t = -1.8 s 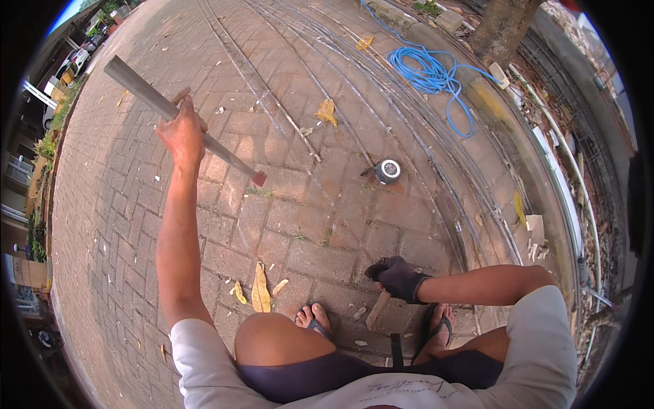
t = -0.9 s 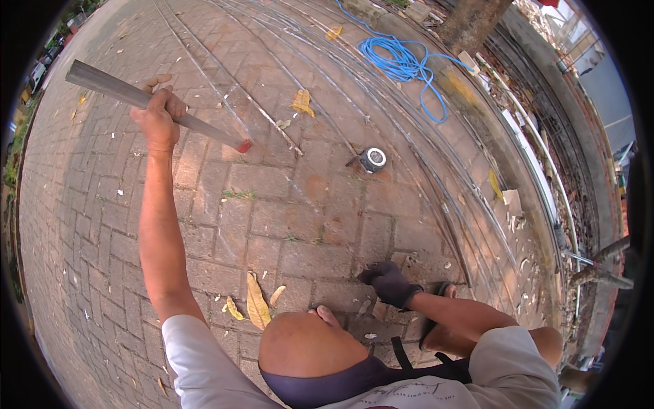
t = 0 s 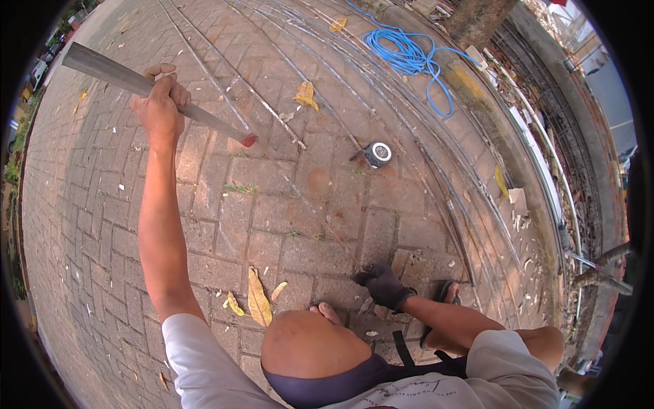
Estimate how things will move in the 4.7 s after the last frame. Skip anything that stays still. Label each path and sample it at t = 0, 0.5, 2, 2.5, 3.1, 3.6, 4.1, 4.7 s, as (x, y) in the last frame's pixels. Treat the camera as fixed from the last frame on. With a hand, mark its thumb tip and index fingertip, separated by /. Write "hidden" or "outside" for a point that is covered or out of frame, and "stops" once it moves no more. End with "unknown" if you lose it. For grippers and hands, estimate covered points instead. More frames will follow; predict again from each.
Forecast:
silver rebar bender with red head: (169, 99) (173, 93) (158, 112) (158, 104) (156, 98) (156, 95) (158, 83) (162, 84)
rusty brown rebar bender: (454, 225) (454, 225) (454, 225) (445, 213) (442, 132) (262, 76) (249, 92) (248, 110)
left hand: (171, 76)/(172, 67) (169, 63)/(171, 58) (117, 37)/(115, 37) (111, 50)/(107, 49) (131, 77)/(132, 74) (135, 90)/(138, 86) stops
right hand: (358, 276)/(358, 278) (356, 278)/(355, 282) (404, 244)/(409, 228) (453, 247)/(464, 234) (469, 172)/(481, 185) (252, 123)/(278, 127) (237, 127)/(271, 128) (223, 151)/(263, 155)

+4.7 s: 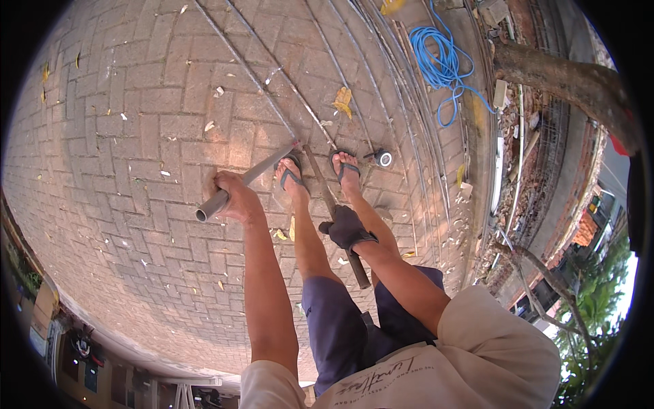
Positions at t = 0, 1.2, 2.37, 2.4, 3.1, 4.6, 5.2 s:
silver rebar bender with red head: (253, 174) (262, 164) (218, 139) (217, 138) (250, 156) (212, 218) (225, 203)
rusty brown rebar bender: (333, 210) (337, 227) (381, 236) (381, 236) (363, 231) (381, 165) (395, 151)
left hand: (217, 176)/(216, 168) (207, 133)/(199, 125) (153, 170)/(145, 162) (152, 169)/(144, 161) (199, 137)/(189, 136) (167, 238)/(169, 240) (203, 218)/(201, 215)
right hand: (319, 226)/(334, 218) (326, 260)/(338, 233) (342, 301)/(338, 293) (343, 302)/(338, 294) (365, 293)/(357, 276) (394, 234)/(400, 232) (345, 209)/(353, 202)

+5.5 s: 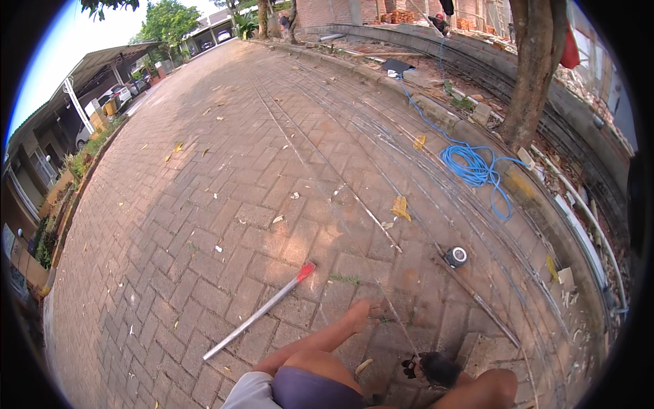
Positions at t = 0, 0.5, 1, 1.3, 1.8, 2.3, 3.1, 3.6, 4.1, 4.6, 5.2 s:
silver rebar bender with red head: (261, 311) (261, 311) (261, 311) (261, 311) (261, 311) (261, 311) (261, 311) (249, 324) (282, 313) (384, 220) (408, 87)
long steel rebar rod: (327, 194) (309, 176) (303, 171) (296, 152) (296, 158) (306, 159) (281, 152) (272, 156) (275, 171) (291, 184) (295, 177)
left hand: (376, 301)/(378, 299) (343, 227)/(332, 223) (248, 272)/(233, 266) (250, 275)/(234, 267) (247, 277)/(235, 269) (344, 215)/(353, 222) (311, 185)/(324, 181) (298, 197)/(306, 189) (307, 252)/(305, 253) (326, 266)/(325, 275) (337, 248)/(330, 247)
right hand: (423, 361)/(432, 357) (363, 271)/(364, 276) (368, 275)/(366, 278) (357, 242)/(356, 248) (344, 232)/(341, 236) (355, 227)/(355, 227) (352, 197)/(343, 203) (281, 300)/(277, 292) (307, 298)/(313, 293) (402, 212)/(407, 202) (399, 123)/(391, 107)

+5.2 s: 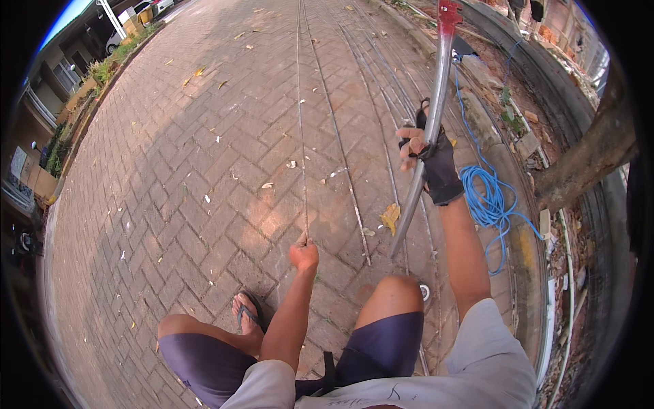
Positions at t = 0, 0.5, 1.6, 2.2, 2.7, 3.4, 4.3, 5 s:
silver rebar bender with red head: (431, 133) (376, 133) (331, 107) (323, 103) (341, 120) (331, 99) (308, 102) (462, 188)
long steel rebar rod: (302, 138) (316, 152) (316, 153) (316, 153) (318, 157) (318, 150) (320, 119) (320, 125)
left hand: (311, 238)/(306, 232) (328, 250)/(324, 256) (331, 258)/(327, 253) (334, 257)/(342, 262) (335, 263)/(342, 269) (332, 257)/(338, 264) (342, 226)/(349, 233) (343, 232)/(337, 230)
right hand: (413, 150)/(415, 122) (392, 160)/(402, 148) (370, 74)/(376, 71) (347, 35)/(344, 43) (379, 86)/(405, 69) (344, 28)/(340, 43) (292, 56)/(298, 61) (537, 156)/(535, 143)

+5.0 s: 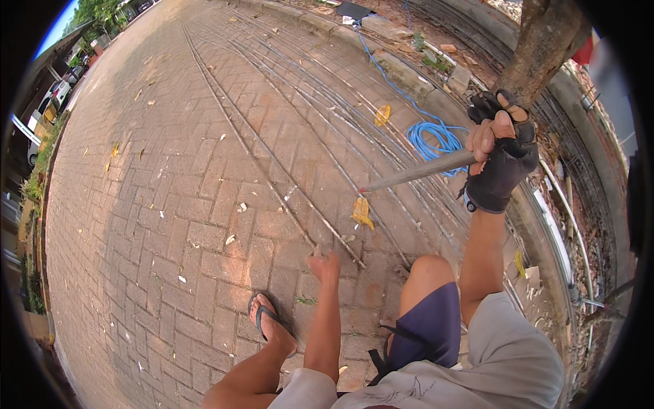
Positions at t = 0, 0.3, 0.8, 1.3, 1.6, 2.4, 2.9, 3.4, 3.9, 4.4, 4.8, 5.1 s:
silver rebar bender with red head: (429, 169) (461, 175) (446, 212) (453, 211) stops
long steel rebar rod: (250, 153) (246, 152) (262, 182) stops
long steel rebar rod: (332, 158) (332, 158) (332, 158) (332, 158) (332, 158) (333, 159) (313, 157) (288, 145) (257, 173) (263, 186) (262, 197) (261, 200)
round black and silver tape measure: (424, 267) (424, 267) (424, 267) (418, 267) (419, 304) (425, 333) stops
left hand: (323, 249)/(316, 249) (341, 258)/(338, 254) (382, 282)/(378, 280) (387, 262)/(387, 258) (386, 274)/(386, 264) (399, 273)/(400, 272) (375, 255)/(376, 252) (332, 201)/(334, 206) (305, 237)/(308, 236) (312, 250)/(313, 249) (301, 254)/(306, 254) (295, 260)/(302, 259)
right hand: (505, 116)/(496, 100) (550, 171)/(546, 167) (510, 228)/(504, 235) (407, 276)/(418, 253) (413, 316)/(420, 296) (417, 280)/(425, 268) (405, 259)/(414, 256) (374, 286)/(377, 290) (354, 302)/(355, 306) (349, 308)/(351, 311) (345, 316)/(346, 319) (338, 328)/(343, 329)

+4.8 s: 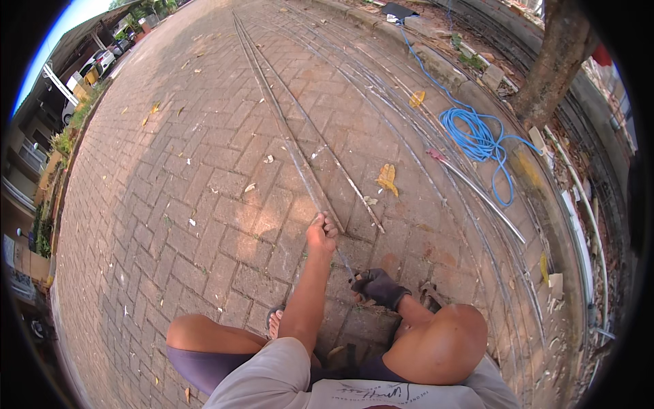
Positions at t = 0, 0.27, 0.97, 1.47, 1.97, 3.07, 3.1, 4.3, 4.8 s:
rusty brown rebar bender: (433, 297) (433, 297) (433, 297) (433, 297) (443, 316) (447, 316) (448, 315) (325, 128) (310, 153)
long steel rebar rod: (290, 151) (289, 152) (321, 141) (358, 152) (363, 157) stops
left hand: (319, 213)/(324, 213) (312, 217)/(319, 216) (372, 213)/(374, 216) (441, 316)/(443, 306) (445, 348)/(446, 342) (452, 330)/(453, 326) (452, 330)/(454, 326) (353, 121)/(352, 105) (321, 140)/(325, 124)
right hand: (353, 285)/(354, 289) (343, 295)/(348, 299) (405, 272)/(402, 277) (480, 307)/(484, 312) (458, 303)/(465, 295) (452, 337)/(458, 325) (454, 335)/(460, 323) (437, 255)/(443, 249) (440, 254)/(441, 253)

